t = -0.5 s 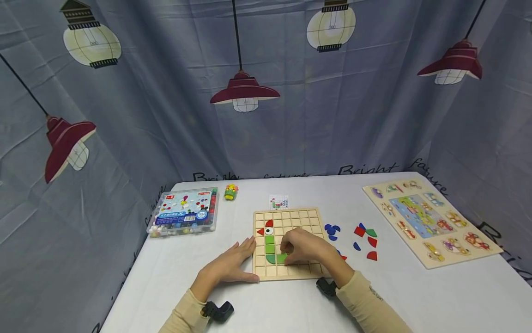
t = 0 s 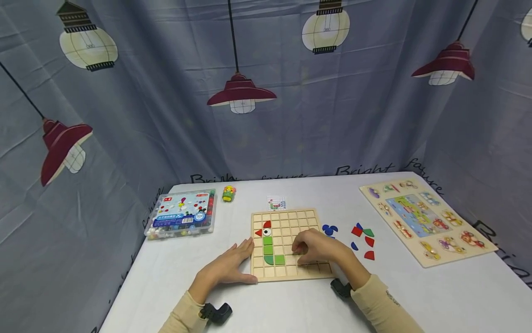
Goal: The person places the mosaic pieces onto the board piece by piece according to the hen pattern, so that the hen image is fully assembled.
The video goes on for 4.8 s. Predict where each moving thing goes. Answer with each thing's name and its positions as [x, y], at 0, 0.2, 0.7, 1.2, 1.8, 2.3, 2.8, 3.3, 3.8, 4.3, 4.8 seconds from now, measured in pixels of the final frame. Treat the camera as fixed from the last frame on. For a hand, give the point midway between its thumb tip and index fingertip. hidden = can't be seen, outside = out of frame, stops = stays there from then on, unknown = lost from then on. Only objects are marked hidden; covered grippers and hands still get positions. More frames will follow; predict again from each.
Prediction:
red triangle tile: hidden hidden hidden hidden [339, 258] [339, 258] [340, 258] [337, 255] [320, 256] [296, 258] [282, 268]
right hand: [301, 260] [308, 260] [328, 259] [339, 263] [343, 260] [342, 261] [344, 262] [341, 258] [325, 259] [302, 262] [287, 273]

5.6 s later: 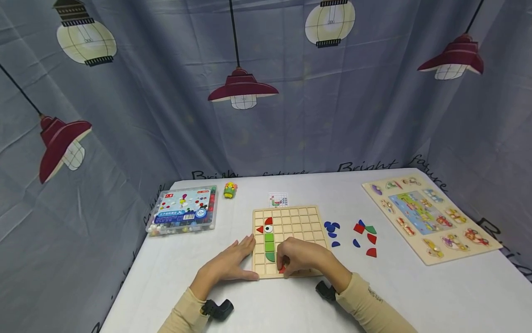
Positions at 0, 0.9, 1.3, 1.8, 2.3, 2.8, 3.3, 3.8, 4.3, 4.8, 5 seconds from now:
right hand: [288, 276] [287, 277] [286, 276] [294, 266] [307, 250] [327, 232] [345, 225] [368, 226] [376, 230] stops

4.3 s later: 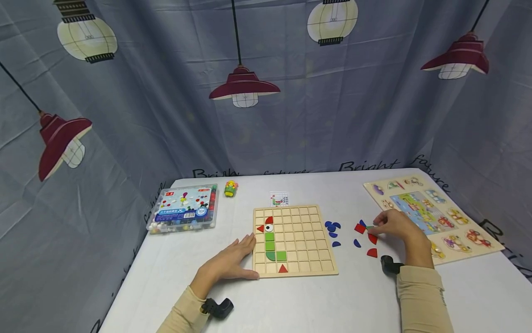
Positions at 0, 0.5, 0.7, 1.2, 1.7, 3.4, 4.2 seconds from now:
green quarter-circle tile: [371, 228] [373, 227] [373, 226] [373, 226] [372, 226] [304, 237] [292, 253]
right hand: [378, 231] [378, 230] [378, 230] [378, 229] [375, 228] [308, 240] [296, 257]

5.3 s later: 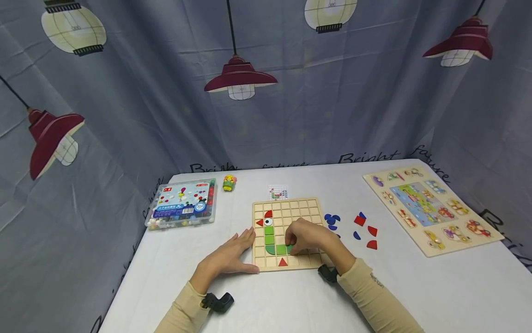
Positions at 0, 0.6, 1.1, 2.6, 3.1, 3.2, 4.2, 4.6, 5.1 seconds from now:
red quarter-circle tile: [373, 231] [373, 231] [373, 231] [372, 230] [373, 231] [373, 231] [373, 229] [369, 227] [355, 227]
right hand: [295, 252] [298, 248] [323, 236] [375, 234] [376, 235] [377, 236] [377, 234] [374, 232] [359, 231]

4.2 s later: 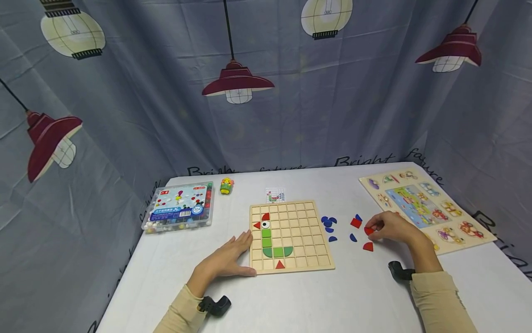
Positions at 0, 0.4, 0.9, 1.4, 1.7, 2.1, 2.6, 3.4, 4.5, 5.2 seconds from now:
red quarter-circle tile: [369, 230] [365, 229] [351, 228] [322, 228] [306, 231] [284, 237] [278, 241] stops
right hand: [373, 236] [370, 234] [355, 232] [327, 232] [310, 234] [288, 242] [283, 246] [283, 247] [283, 246] [290, 243]

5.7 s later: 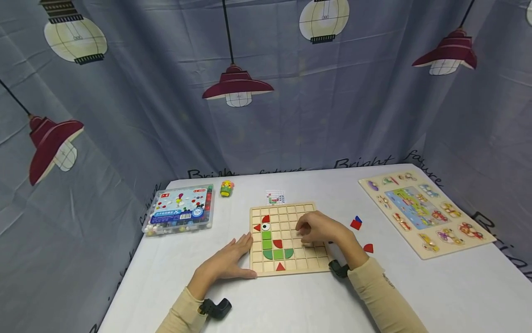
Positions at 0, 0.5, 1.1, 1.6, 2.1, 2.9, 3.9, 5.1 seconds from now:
red square tile: [356, 225] [355, 223] [354, 222] [356, 224] [356, 224] [354, 223] [337, 221] [303, 232]
right hand: [305, 238] [328, 227] [356, 226] [361, 228] [362, 228] [358, 226] [341, 225] [309, 236]

